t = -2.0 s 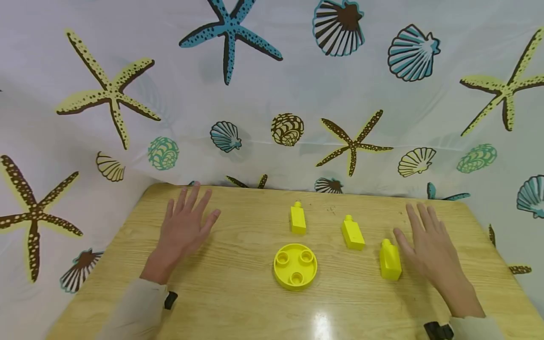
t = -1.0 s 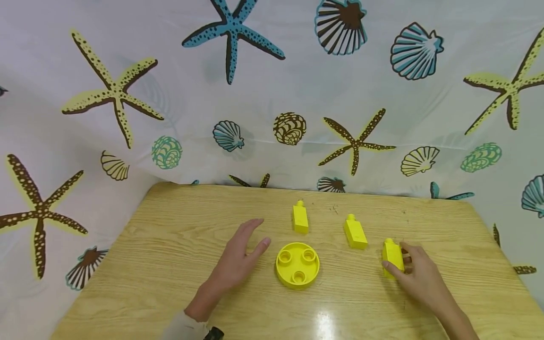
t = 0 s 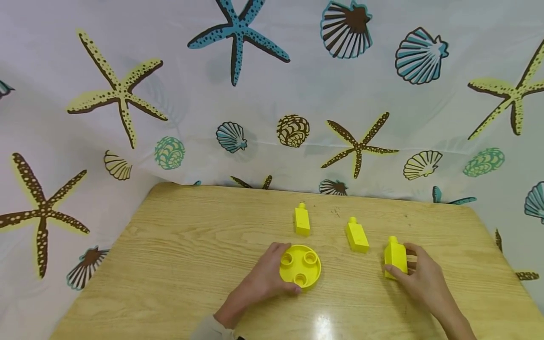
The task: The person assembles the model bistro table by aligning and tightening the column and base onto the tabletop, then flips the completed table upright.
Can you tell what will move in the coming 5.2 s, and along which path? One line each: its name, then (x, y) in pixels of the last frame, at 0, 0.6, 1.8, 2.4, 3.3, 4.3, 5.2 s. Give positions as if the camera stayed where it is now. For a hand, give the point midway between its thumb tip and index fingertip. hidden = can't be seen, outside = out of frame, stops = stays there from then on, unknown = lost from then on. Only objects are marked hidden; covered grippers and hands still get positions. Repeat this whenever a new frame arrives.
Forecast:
yellow block leg with threaded tip: (395, 258) (367, 249) (328, 239) (318, 245) (315, 249) (312, 250) (311, 251)
right hand: (367, 245) (344, 239) (311, 225) (302, 230) (299, 234) stops

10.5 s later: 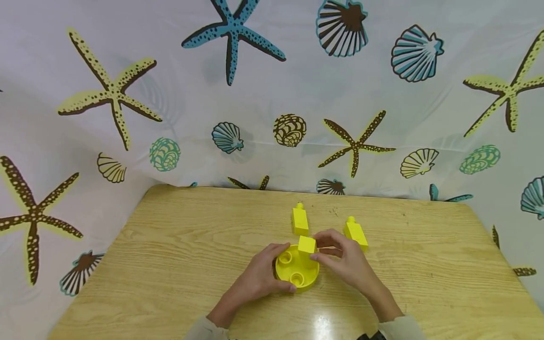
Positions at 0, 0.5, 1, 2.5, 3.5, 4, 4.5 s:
left hand: (278, 255) (279, 254) (279, 254) (279, 255) (280, 246) (301, 237) (301, 240)
right hand: (293, 239) (287, 233) (296, 232) (299, 237) (311, 226) (332, 223) (334, 229)

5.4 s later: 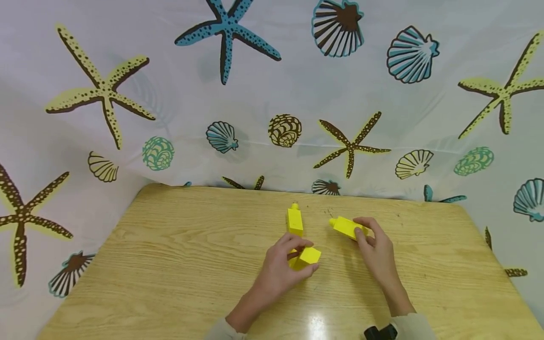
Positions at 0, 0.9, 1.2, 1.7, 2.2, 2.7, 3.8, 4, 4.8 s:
yellow block leg with threaded tip: (308, 259) (294, 262) (287, 260) (283, 254) stops
yellow block leg with threaded tip: (349, 229) (339, 228) (335, 230) (323, 240) (320, 246) (317, 253) (315, 255) (313, 255) (309, 256)
left hand: (297, 248) (287, 251) (280, 250) (270, 242) stops
right hand: (332, 219) (324, 221) (320, 222) (309, 227) (303, 231) (297, 238) (300, 241) (301, 240) (293, 243)

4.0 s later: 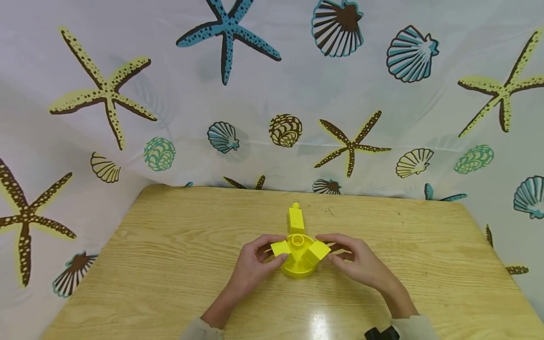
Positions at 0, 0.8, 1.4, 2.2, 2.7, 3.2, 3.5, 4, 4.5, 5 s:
right hand: (302, 239) (295, 242) (289, 241) (293, 238) (290, 234) (298, 232) (303, 235) (302, 235) (303, 236) (307, 243)

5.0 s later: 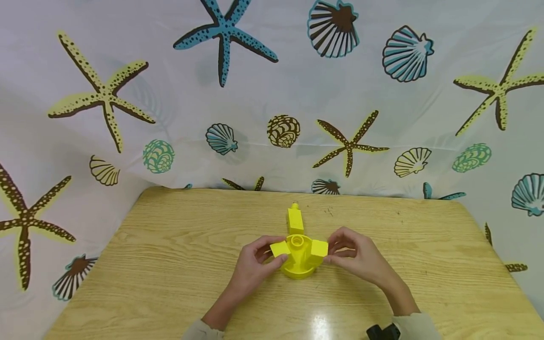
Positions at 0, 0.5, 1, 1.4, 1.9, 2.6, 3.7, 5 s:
yellow block leg with threaded tip: (283, 252) (283, 253) (283, 253) (283, 253) (283, 254) (282, 253) (278, 248) (275, 232)
yellow block leg with threaded tip: (315, 253) (315, 255) (315, 255) (315, 255) (315, 256) (314, 254) (313, 256) (287, 261)
yellow block leg with threaded tip: (295, 219) (295, 219) (295, 219) (295, 219) (295, 219) (295, 219) (295, 219) (306, 215)
left hand: (271, 239) (271, 239) (270, 242) (269, 243) (269, 244) (274, 242) (297, 246) (278, 252)
right hand: (306, 243) (299, 243) (295, 245) (294, 244) (295, 246) (297, 240) (291, 216) (288, 211)

